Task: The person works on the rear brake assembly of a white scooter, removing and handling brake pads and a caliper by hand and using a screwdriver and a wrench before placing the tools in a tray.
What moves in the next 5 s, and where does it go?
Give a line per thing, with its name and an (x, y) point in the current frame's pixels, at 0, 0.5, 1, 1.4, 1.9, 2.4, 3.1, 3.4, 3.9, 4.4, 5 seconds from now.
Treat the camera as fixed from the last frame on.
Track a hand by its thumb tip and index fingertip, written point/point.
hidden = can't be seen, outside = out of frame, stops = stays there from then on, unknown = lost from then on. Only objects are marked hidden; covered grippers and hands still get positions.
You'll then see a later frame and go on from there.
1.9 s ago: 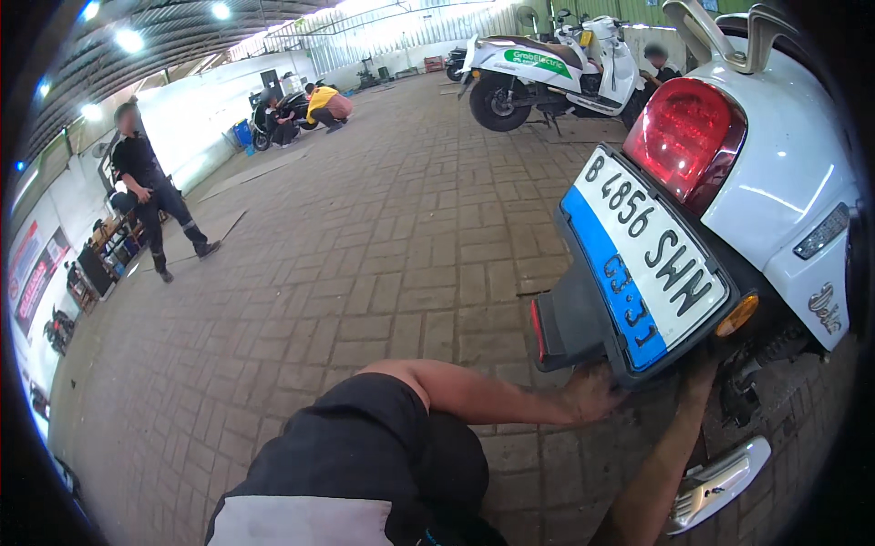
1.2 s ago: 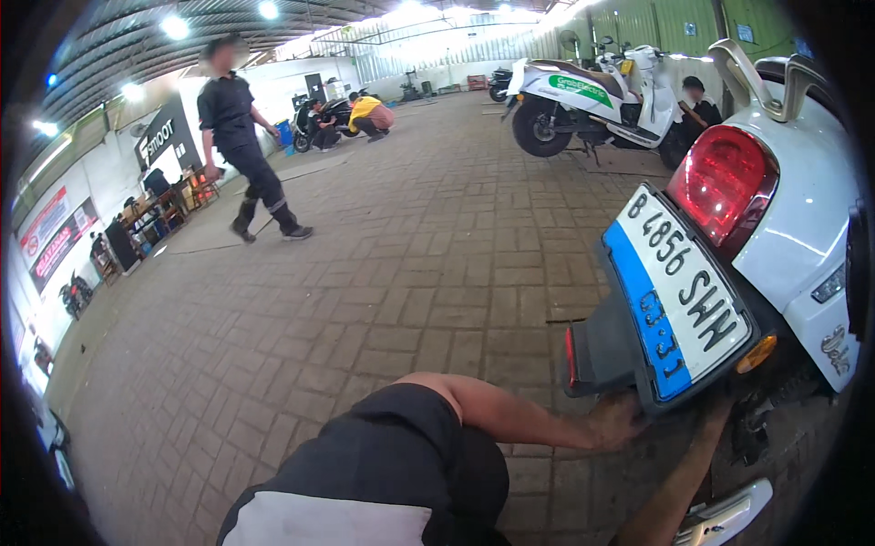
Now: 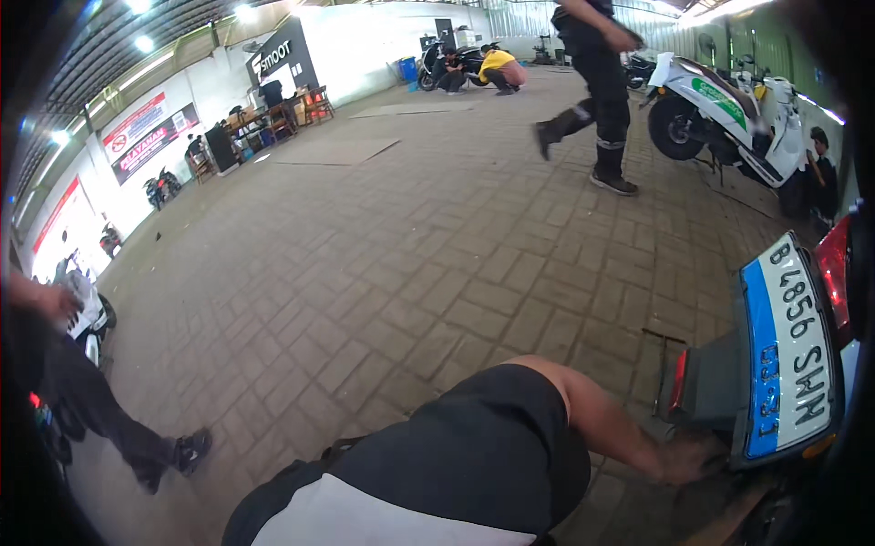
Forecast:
long silver hex key: hidden hidden (717, 434) (738, 437) (741, 436) (737, 432) (738, 430) (741, 432) (737, 424) (742, 427) (741, 430)
left hand: (711, 467)/(724, 453) (714, 465)/(721, 456) (695, 454)/(701, 443) (721, 449)/(710, 454) (723, 449)/(714, 453) (715, 449)/(707, 447) (716, 440)/(706, 446) (723, 444)/(709, 451) (714, 437)/(704, 437) (718, 439)/(709, 442) (723, 444)/(712, 451)

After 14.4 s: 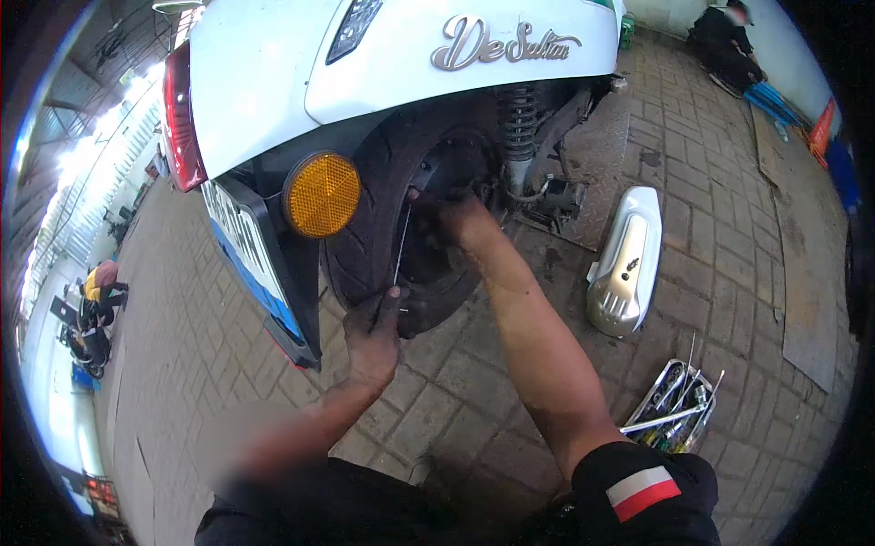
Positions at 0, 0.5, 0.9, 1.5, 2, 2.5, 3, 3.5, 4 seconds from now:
long silver hex key: (401, 251) (407, 264) (555, 382) (658, 460) hidden hidden hidden hidden hidden
left hand: (392, 290)/(400, 296) (404, 309)/(413, 317) (481, 406)/(489, 393) (412, 434)/(417, 433) (252, 491)/(253, 495) outside (134, 495)/(148, 502) (144, 531)/(156, 542) (119, 437)/(124, 441)
right hand: (414, 189)/(420, 203) (416, 200)/(421, 203) (556, 376)/(565, 373) (681, 450)/(687, 447) outside (563, 484)/(581, 452) (139, 344)/(167, 338) (121, 300)/(127, 299) (112, 293)/(116, 294)

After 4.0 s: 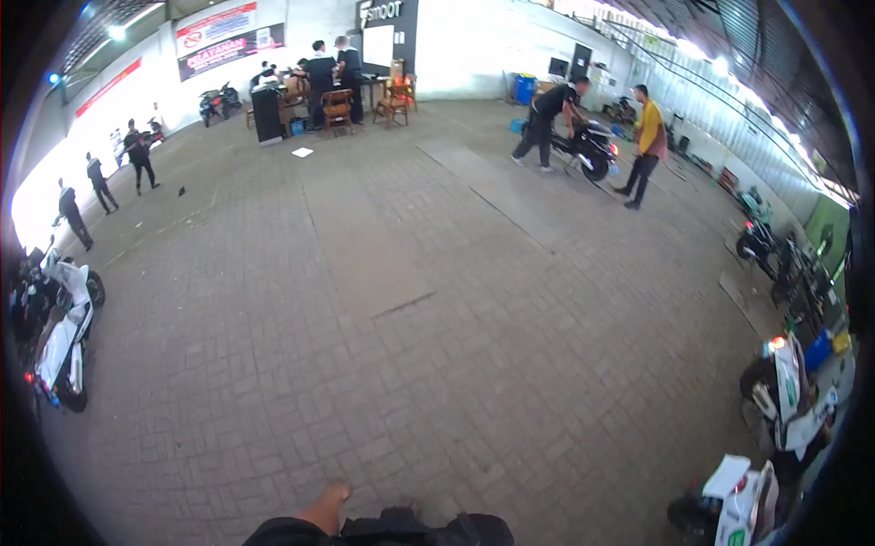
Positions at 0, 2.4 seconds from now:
left hand: (353, 494)/(351, 495) (395, 176)/(391, 181)
right hand: (545, 539)/(542, 540) (469, 158)/(469, 161)

